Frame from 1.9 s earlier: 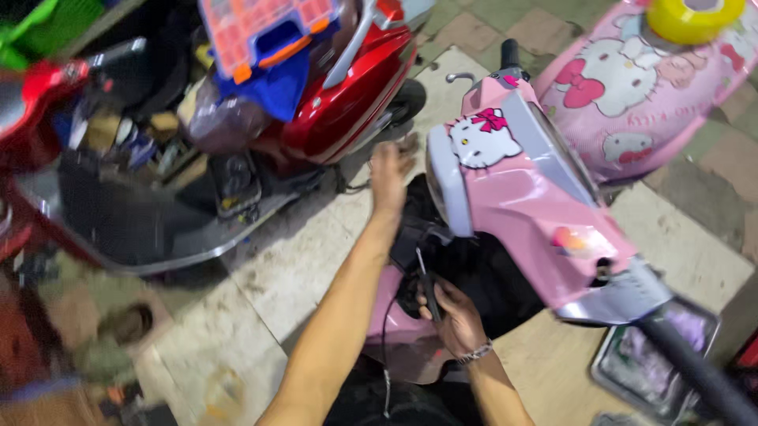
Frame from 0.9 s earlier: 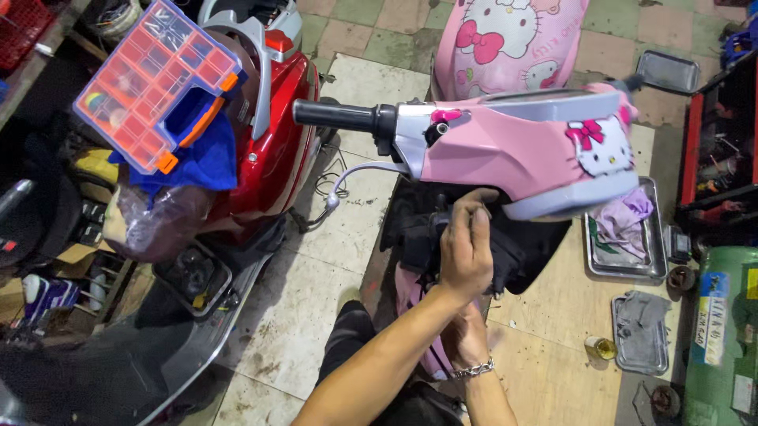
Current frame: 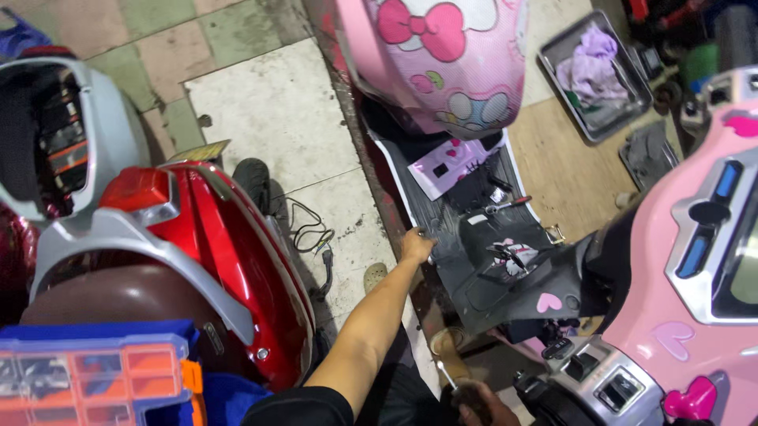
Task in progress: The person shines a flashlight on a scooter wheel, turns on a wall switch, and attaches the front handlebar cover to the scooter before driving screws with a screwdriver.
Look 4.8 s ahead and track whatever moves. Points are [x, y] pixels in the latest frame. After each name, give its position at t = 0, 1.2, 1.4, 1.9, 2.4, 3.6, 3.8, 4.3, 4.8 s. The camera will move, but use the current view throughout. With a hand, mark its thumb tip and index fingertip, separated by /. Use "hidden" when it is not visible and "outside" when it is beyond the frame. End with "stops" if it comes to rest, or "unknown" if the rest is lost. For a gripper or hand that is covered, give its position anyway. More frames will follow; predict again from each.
black-handled screwdriver: [452, 386] outside [677, 425] [670, 412] [690, 400] [693, 419] [690, 403] [668, 391] [668, 395]
left hand: [434, 241]/[424, 233] outside outside outside outside/[660, 411] outside/[679, 421] outside/[673, 407] outside/[675, 386] outside/[692, 397]
right hand: [468, 402]/[469, 379] [702, 421]/[715, 392] [704, 405]/[706, 369] [692, 383]/[700, 350] [724, 388]/[730, 357] [748, 398]/[744, 373] [726, 379]/[717, 358] [702, 354]/[691, 339] [693, 347]/[689, 335]

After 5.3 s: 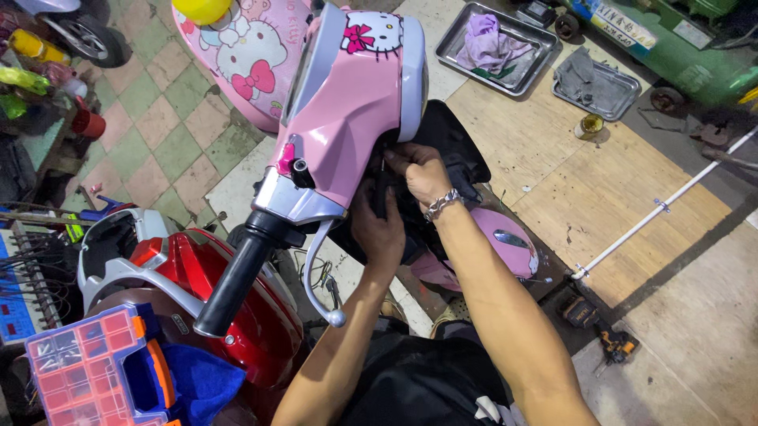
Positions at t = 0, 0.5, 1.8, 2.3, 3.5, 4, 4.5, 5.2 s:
black-handled screwdriver: [380, 191] [381, 186] [384, 197] [383, 197] [389, 216] [336, 234] [297, 246] [319, 242]
left hand: [391, 188]/[371, 179] [392, 188]/[377, 177] [374, 197]/[380, 196] [373, 195]/[382, 192] [382, 219]/[394, 216] [337, 288]/[345, 279] [309, 238]/[313, 242] [326, 245]/[328, 251]
right hand: [387, 156]/[384, 153] [387, 156]/[386, 153] [386, 167]/[393, 165] [389, 164]/[392, 165] [404, 179]/[403, 183] [360, 245]/[356, 244] [321, 244]/[322, 252] [321, 265]/[326, 272]

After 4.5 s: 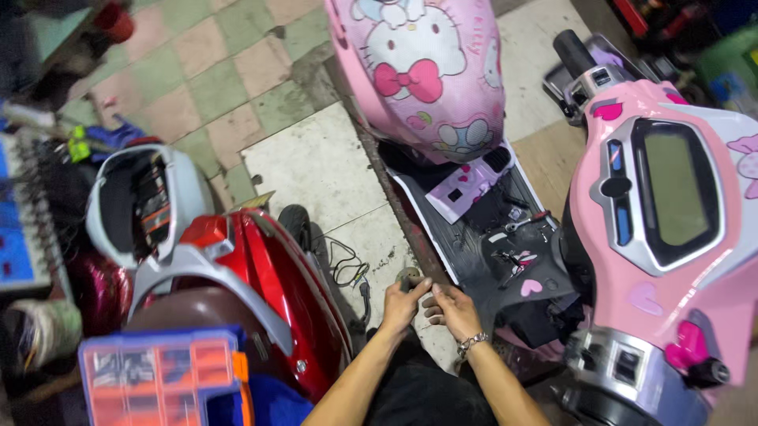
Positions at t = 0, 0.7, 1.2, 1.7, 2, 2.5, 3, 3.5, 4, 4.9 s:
black-handled screwdriver: [407, 284] [405, 264] [497, 373] [561, 425] [624, 400] outside outside outside hidden hidden
pale lavender headlight trim ring: outside outside outside outside outside outside outside [757, 276] [737, 247] [692, 292]
pink Hello Kitty scooter handlebar: [687, 207] [687, 207] [687, 207] [687, 207] [674, 249] [608, 217] [601, 182] [659, 164] [649, 159] [649, 159]
left hand: [427, 282]/[425, 282] [416, 271]/[413, 275] [514, 386]/[497, 361] outside/[575, 423] outside [481, 368]/[473, 334] [535, 288]/[529, 269] [642, 290]/[636, 269] [665, 286]/[610, 252] [593, 266]/[574, 263]
right hand: [436, 289]/[429, 293] [427, 309]/[423, 312] [491, 340]/[485, 335] [565, 408]/[552, 403] [617, 392]/[608, 398] outside outside outside [720, 228]/[738, 195] [696, 253]/[701, 243]

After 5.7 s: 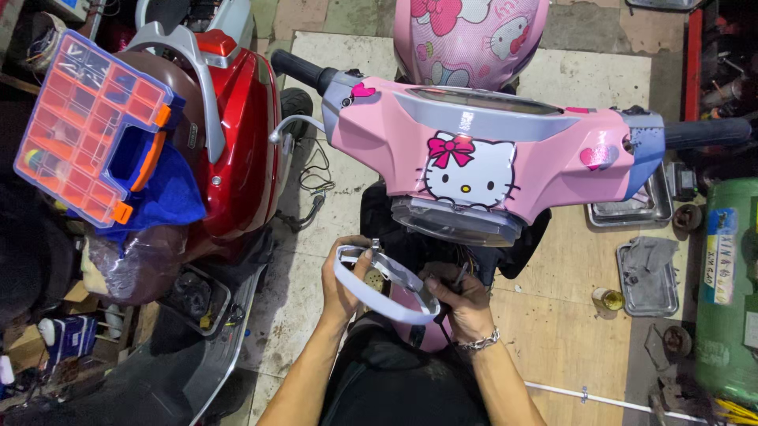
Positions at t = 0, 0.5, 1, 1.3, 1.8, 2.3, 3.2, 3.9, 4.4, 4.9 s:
black-handled screwdriver: [458, 279] [459, 282] [447, 281] [418, 276] [374, 268] [363, 246] [376, 262] [405, 281] [444, 298] [580, 337]
pale lavender headlight trim ring: [385, 288] [387, 286] [373, 277] [352, 259] [314, 259] [298, 261] [379, 193] hidden hidden hidden
pink Hello Kitty scooter handlebar: [474, 148] [474, 148] [474, 148] [474, 148] [474, 148] [474, 148] [474, 148] [474, 148] [394, 80] [410, 66]
left hand: [370, 252]/[366, 241] [372, 248]/[376, 243] [348, 236]/[360, 248] [337, 251]/[348, 251] [302, 265]/[314, 265] [287, 235]/[302, 240] [369, 205]/[369, 214] [339, 228]/[339, 226] [439, 178]/[427, 145] [484, 146]/[478, 94]
right hand: [431, 282]/[428, 270] [433, 284]/[429, 272] [422, 283]/[418, 274] [385, 294]/[393, 262] [356, 273]/[356, 256] [341, 250]/[341, 249] [364, 262]/[363, 262] [389, 281]/[389, 278] [432, 296]/[426, 291] [576, 298]/[557, 285]

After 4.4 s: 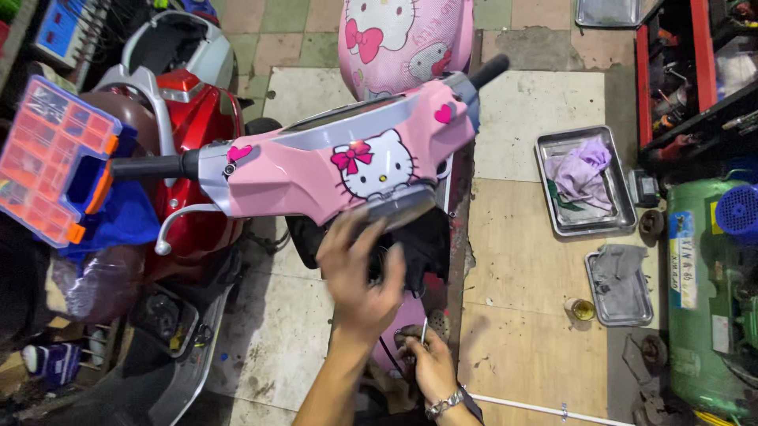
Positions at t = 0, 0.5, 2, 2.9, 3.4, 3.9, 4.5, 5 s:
black-handled screwdriver: [420, 341] [535, 384] [490, 206] [481, 178] hidden hidden hidden hidden
pink Hello Kitty scooter handlebar: [355, 154] [364, 144] [410, 119] stops
left hand: [387, 249]/[373, 224] [432, 214]/[416, 178] [414, 207]/[434, 205] [484, 176]/[475, 189] [439, 179]/[440, 169] [437, 180]/[436, 174] [440, 178]/[440, 173] [444, 168]/[444, 163]
right hand: [409, 339]/[403, 334] [529, 346]/[514, 332] [486, 208]/[470, 202] [458, 163]/[446, 152] [448, 150]/[441, 147] [458, 150]/[451, 148] [459, 145]/[451, 144] [459, 137]/[452, 138]

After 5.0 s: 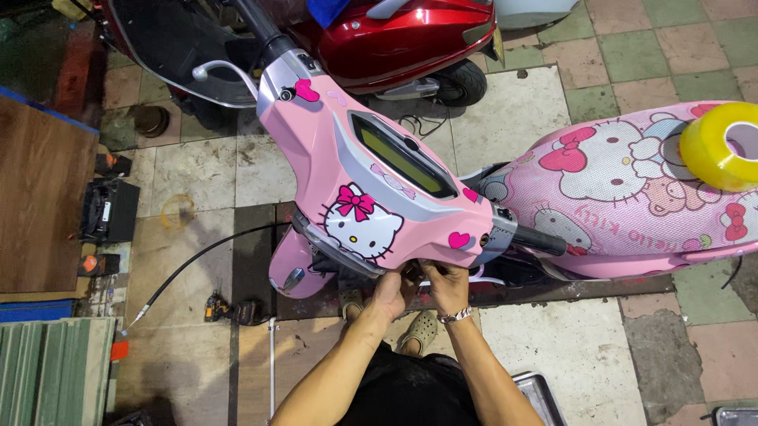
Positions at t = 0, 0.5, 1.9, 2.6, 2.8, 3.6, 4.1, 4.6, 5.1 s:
left hand: [406, 255]/[413, 255] [406, 256]/[412, 255] [401, 258]/[408, 258] [413, 262]/[419, 263] [408, 263]/[416, 264] [400, 268]/[407, 273] [406, 272]/[413, 274] stops
right hand: [422, 258]/[422, 251] [423, 259]/[423, 252] [419, 261]/[421, 253] [418, 267]/[429, 256] [420, 266]/[435, 255] [410, 274]/[415, 265] [421, 273]/[430, 263] [420, 271]/[433, 261] [418, 273]/[426, 263]

